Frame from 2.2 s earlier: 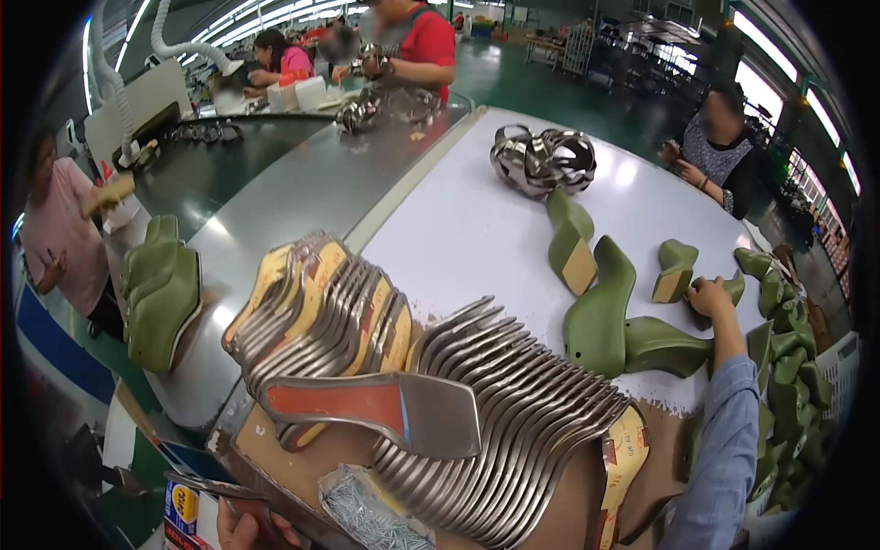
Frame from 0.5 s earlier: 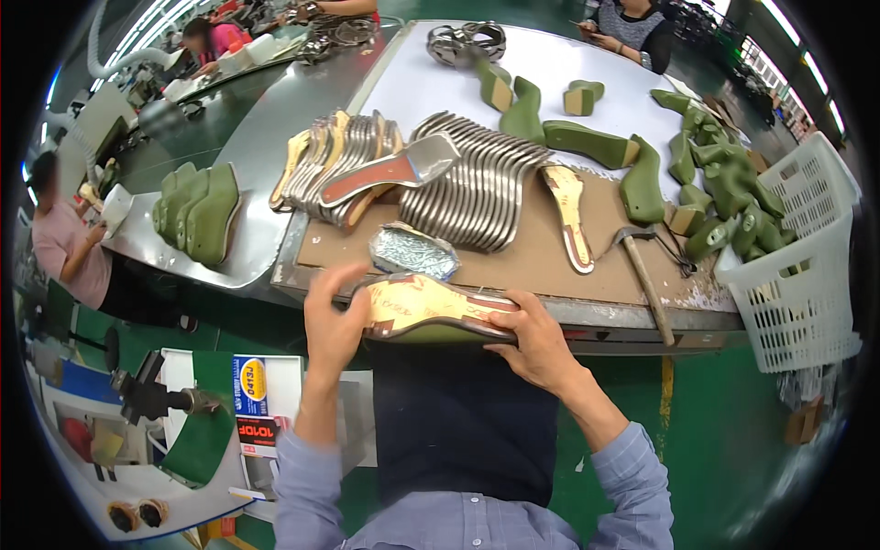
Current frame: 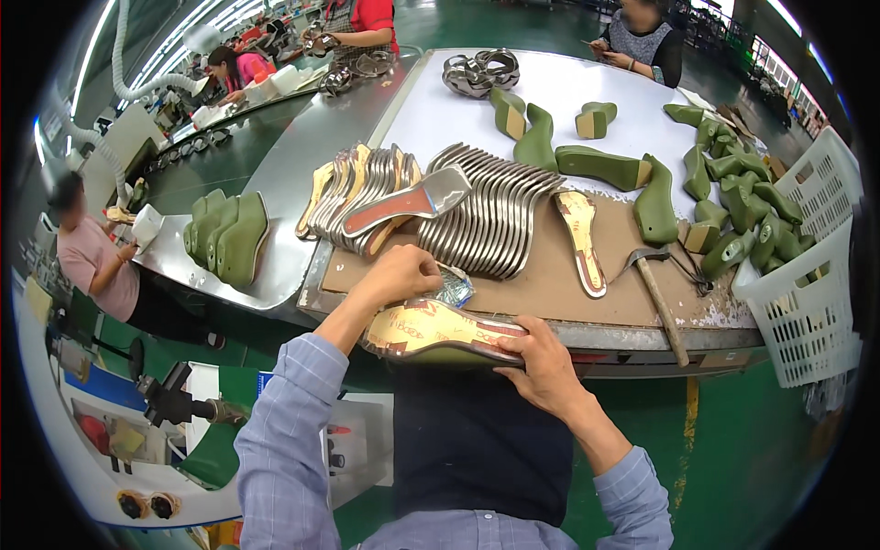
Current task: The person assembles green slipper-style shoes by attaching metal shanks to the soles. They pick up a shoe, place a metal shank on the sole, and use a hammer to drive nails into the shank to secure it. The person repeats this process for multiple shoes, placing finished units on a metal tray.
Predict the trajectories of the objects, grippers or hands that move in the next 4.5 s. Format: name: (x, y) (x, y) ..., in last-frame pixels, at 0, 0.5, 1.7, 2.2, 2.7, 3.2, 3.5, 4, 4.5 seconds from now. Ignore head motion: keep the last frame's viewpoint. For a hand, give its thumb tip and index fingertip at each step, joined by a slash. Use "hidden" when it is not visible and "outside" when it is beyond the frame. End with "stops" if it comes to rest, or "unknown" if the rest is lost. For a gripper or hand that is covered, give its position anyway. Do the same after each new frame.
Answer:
wooden-handled hammer: (656, 296) (656, 296) (591, 340) (610, 345) (637, 310) (563, 352) (593, 355) (669, 289) (664, 318)
silver-edged insole: (443, 331) (474, 332) (415, 324) (484, 337) (484, 337) (490, 335) (495, 337) (359, 231) (290, 260)
green shoe last: (447, 355) (471, 357) hidden hidden hidden hidden hidden (410, 255) (271, 244)
silver-edged insole: (580, 241) (580, 241) (580, 241) (580, 241) (580, 241) (580, 241) (580, 241) (580, 241) (610, 216)
left hand: (438, 283)/(432, 277) (487, 308)/(484, 300) (505, 353)/(502, 318) (490, 363)/(482, 316) (492, 362)/(475, 317) (494, 359)/(475, 315) (496, 360)/(477, 315) (415, 294)/(387, 241) (280, 274)/(259, 276)
right hand: (499, 372)/(506, 339) (500, 371)/(505, 337) (611, 406)/(618, 366) (618, 414)/(638, 374) (637, 394)/(653, 358) (593, 403)/(601, 367) (596, 410)/(607, 382) (629, 305)/(642, 277) (608, 256)/(615, 246)

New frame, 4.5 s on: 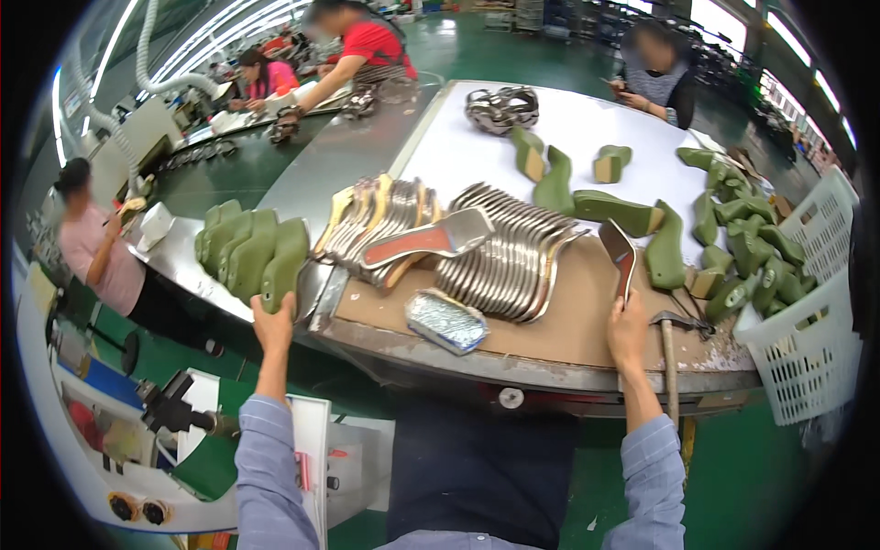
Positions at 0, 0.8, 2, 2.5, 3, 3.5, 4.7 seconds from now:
wooden-handled hammer: (670, 357) (670, 357) (670, 357) (670, 357) (670, 357) (670, 357) (639, 373)
silver-edged insole: (620, 261) (658, 259) (441, 390) (437, 387) (438, 391) (449, 389) (455, 379)
green shoe last: (554, 183) (555, 190) (449, 414) (446, 409) (439, 406) (441, 405) hidden
left hand: (292, 295)/(269, 294) (568, 200)/(536, 171) (368, 349)/(363, 324) (376, 346)/(384, 316) (457, 328)/(447, 313) (457, 302)/(451, 297) (520, 379)/(514, 373)
right hand: (616, 300)/(623, 291) (615, 316)/(633, 300) (500, 402)/(483, 372) (504, 396)/(478, 369) (508, 399)/(488, 366) (505, 401)/(486, 366) (638, 420)/(646, 390)

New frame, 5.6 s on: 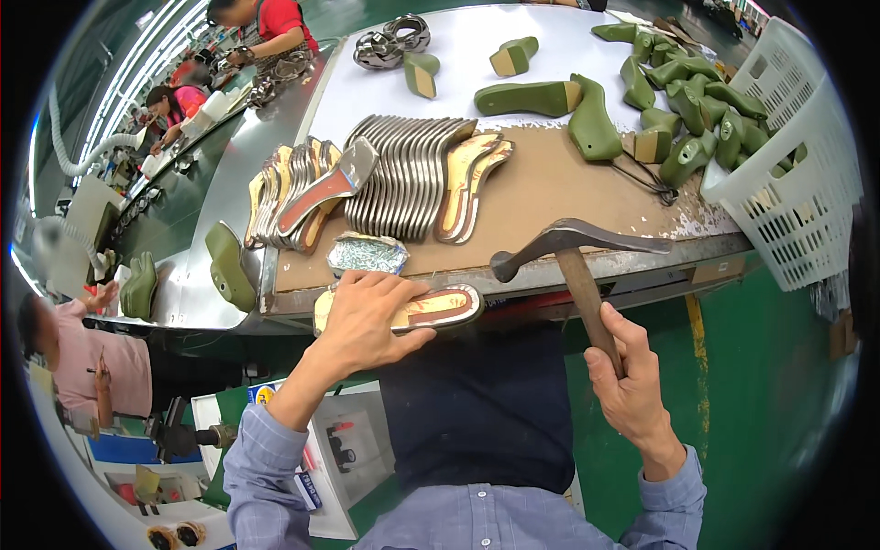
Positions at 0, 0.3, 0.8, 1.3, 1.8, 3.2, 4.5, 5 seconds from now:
wooden-handled hammer: (580, 282) (579, 284) (733, 215) (580, 255) (586, 215) (582, 214) (596, 233) (596, 233)
green shoe last: hidden hidden hidden hidden (213, 284) (183, 275) stops
silver-edged insole: (327, 187) (327, 187) (327, 187) (327, 187) (327, 187) (327, 187) (268, 316) (316, 307)
green shoe last: (655, 136) (655, 136) (655, 136) (655, 136) (655, 136) (655, 136) (665, 124) (627, 130)
left hand: (427, 335)/(423, 289) (427, 335)/(420, 293) (433, 333)/(420, 294) (437, 334)/(424, 292) (198, 296)/(187, 269) (213, 242)/(198, 234) (295, 350)/(294, 339) (334, 333)/(343, 312)
right hand: (585, 359)/(598, 310) (589, 361)/(602, 313) (647, 353)/(683, 284) (588, 325)/(599, 280) (615, 247)/(614, 220) (617, 251)/(618, 227) (637, 143)/(663, 128) (686, 163)/(721, 156)

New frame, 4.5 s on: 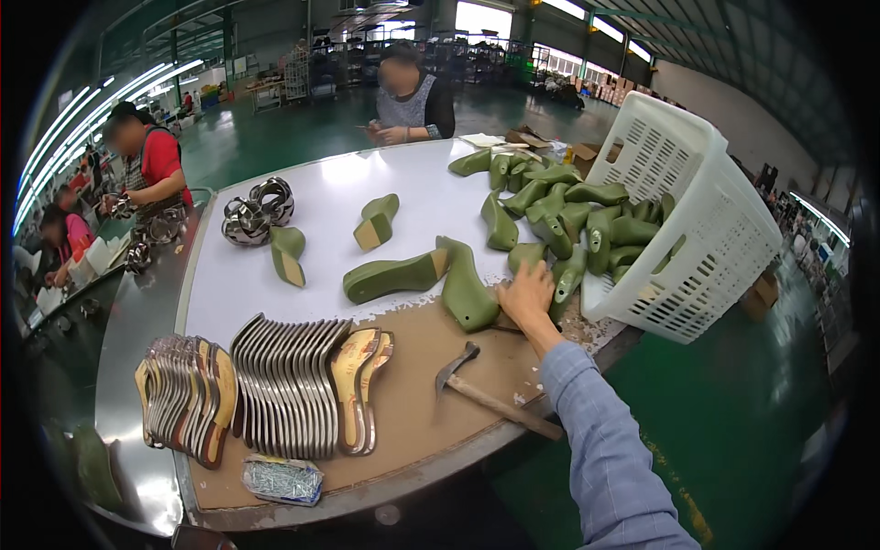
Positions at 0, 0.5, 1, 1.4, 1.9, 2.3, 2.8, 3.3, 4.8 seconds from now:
silver-edged insole: (204, 539) (251, 537) outside outside (295, 547) outside (345, 535) (313, 526) (278, 531)
green shoe last: (568, 276) (560, 276) (330, 507) outside outside outside outside (338, 533) hidden
green shoe last: (525, 261) (490, 283) stops
left hand: outside outside/(274, 530) (279, 501)/(322, 477) outside outside outside outside/(244, 506) (255, 548)/(246, 529) (341, 500)/(332, 481)
right hand: (501, 287)/(523, 262) (551, 287)/(585, 264) (464, 485)/(445, 460) (586, 328)/(588, 318) (573, 347)/(573, 341) (553, 357)/(561, 369) outside/(407, 513) (383, 530)/(353, 501) (378, 528)/(351, 498)

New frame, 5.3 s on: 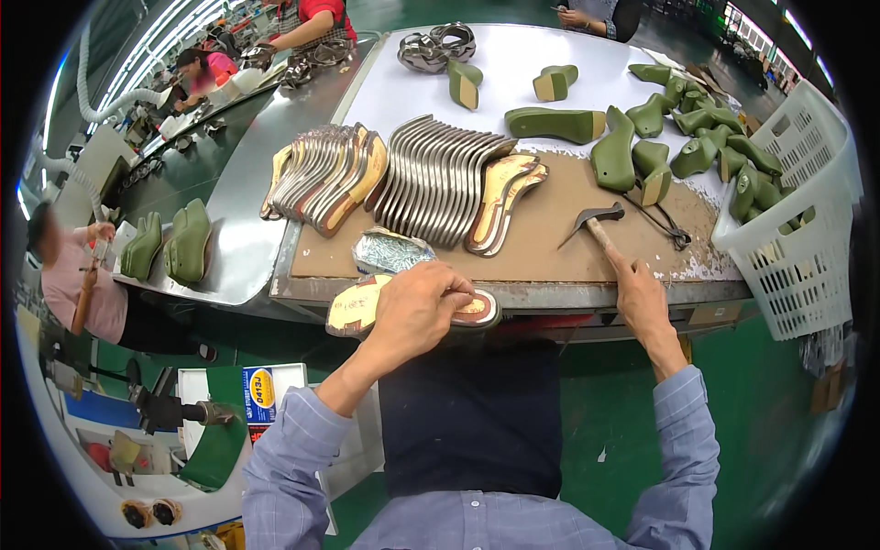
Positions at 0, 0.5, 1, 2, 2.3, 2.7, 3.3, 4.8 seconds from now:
wooden-handled hammer: (606, 247) (582, 283) (610, 280) (690, 278) (596, 261) (567, 258) stops
metal pincers: (665, 227) (665, 227) (665, 227) hidden hidden (667, 225) (586, 294) hidden
silver-edged insole: (378, 304) (376, 308) (441, 308) (449, 310) (446, 309) (448, 311) (409, 315) (377, 316)
green shoe last: (461, 333) hidden hidden hidden hidden hidden (415, 342) hidden
left hand: (462, 297)/(458, 296) (470, 304)/(466, 300) (450, 333)/(445, 289) (460, 333)/(445, 292) (457, 335)/(441, 293) (462, 336)/(445, 295) (393, 259)/(388, 251) (469, 303)/(465, 295)
right hand: (622, 280)/(616, 250) (591, 352)/(598, 304) (603, 352)/(619, 306) (639, 365)/(675, 307) (597, 319)/(610, 275) (664, 235)/(672, 224) (629, 238)/(602, 238) (609, 263)/(634, 221)

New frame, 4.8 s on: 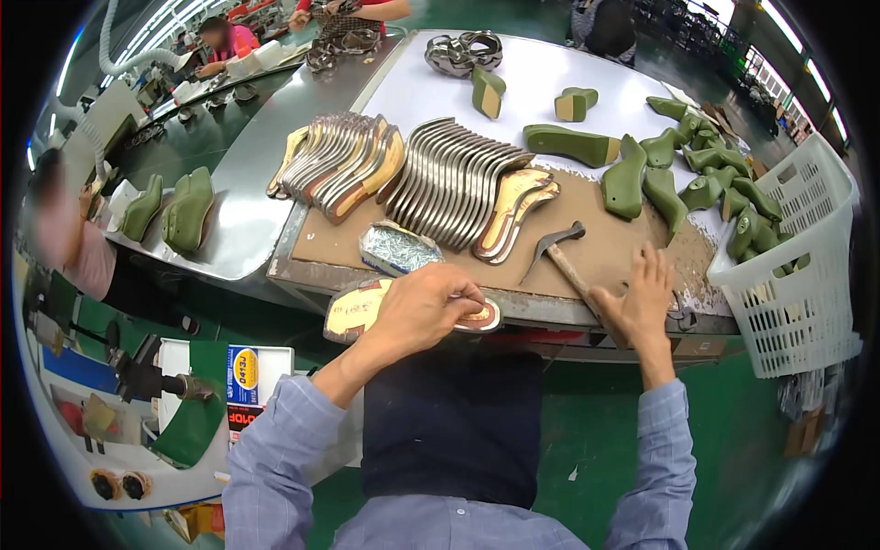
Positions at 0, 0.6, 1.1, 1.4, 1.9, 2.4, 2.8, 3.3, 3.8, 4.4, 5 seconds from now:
wooden-handled hammer: (571, 272) (602, 279) (617, 293) (613, 314) (618, 310) (532, 318) (609, 271) (604, 263) stops
silver-edged insole: (378, 308) (376, 310) (446, 312) (449, 311) (458, 310) (373, 317) (460, 271) hidden hidden hidden hidden
green shoe last: hidden hidden hidden hidden (466, 333) (461, 334) (452, 302) (214, 210) (225, 188) stops
silver-edged insole: (524, 216) (524, 216) (524, 216) (524, 216) (524, 216) (524, 216) (524, 216) (524, 216) (526, 212) (548, 196) (473, 176)
left hand: (474, 305)/(470, 297) (477, 310)/(471, 305) (467, 328)/(459, 287) (463, 338)/(453, 292) (447, 343)/(442, 301) (447, 346)/(440, 304) (453, 320)/(447, 254) (221, 237)/(201, 236) (458, 236)/(456, 202) (525, 252)/(523, 209) (472, 195)/(480, 189)
right hand: (609, 284)/(639, 248) (615, 334)/(616, 295) (617, 363)/(626, 319) (603, 378)/(623, 335) (596, 372)/(616, 329) (553, 379)/(554, 339) (621, 313)/(622, 285) (614, 302)/(618, 282) (533, 202)/(539, 210) (538, 192)/(544, 196) (615, 189)/(637, 190)

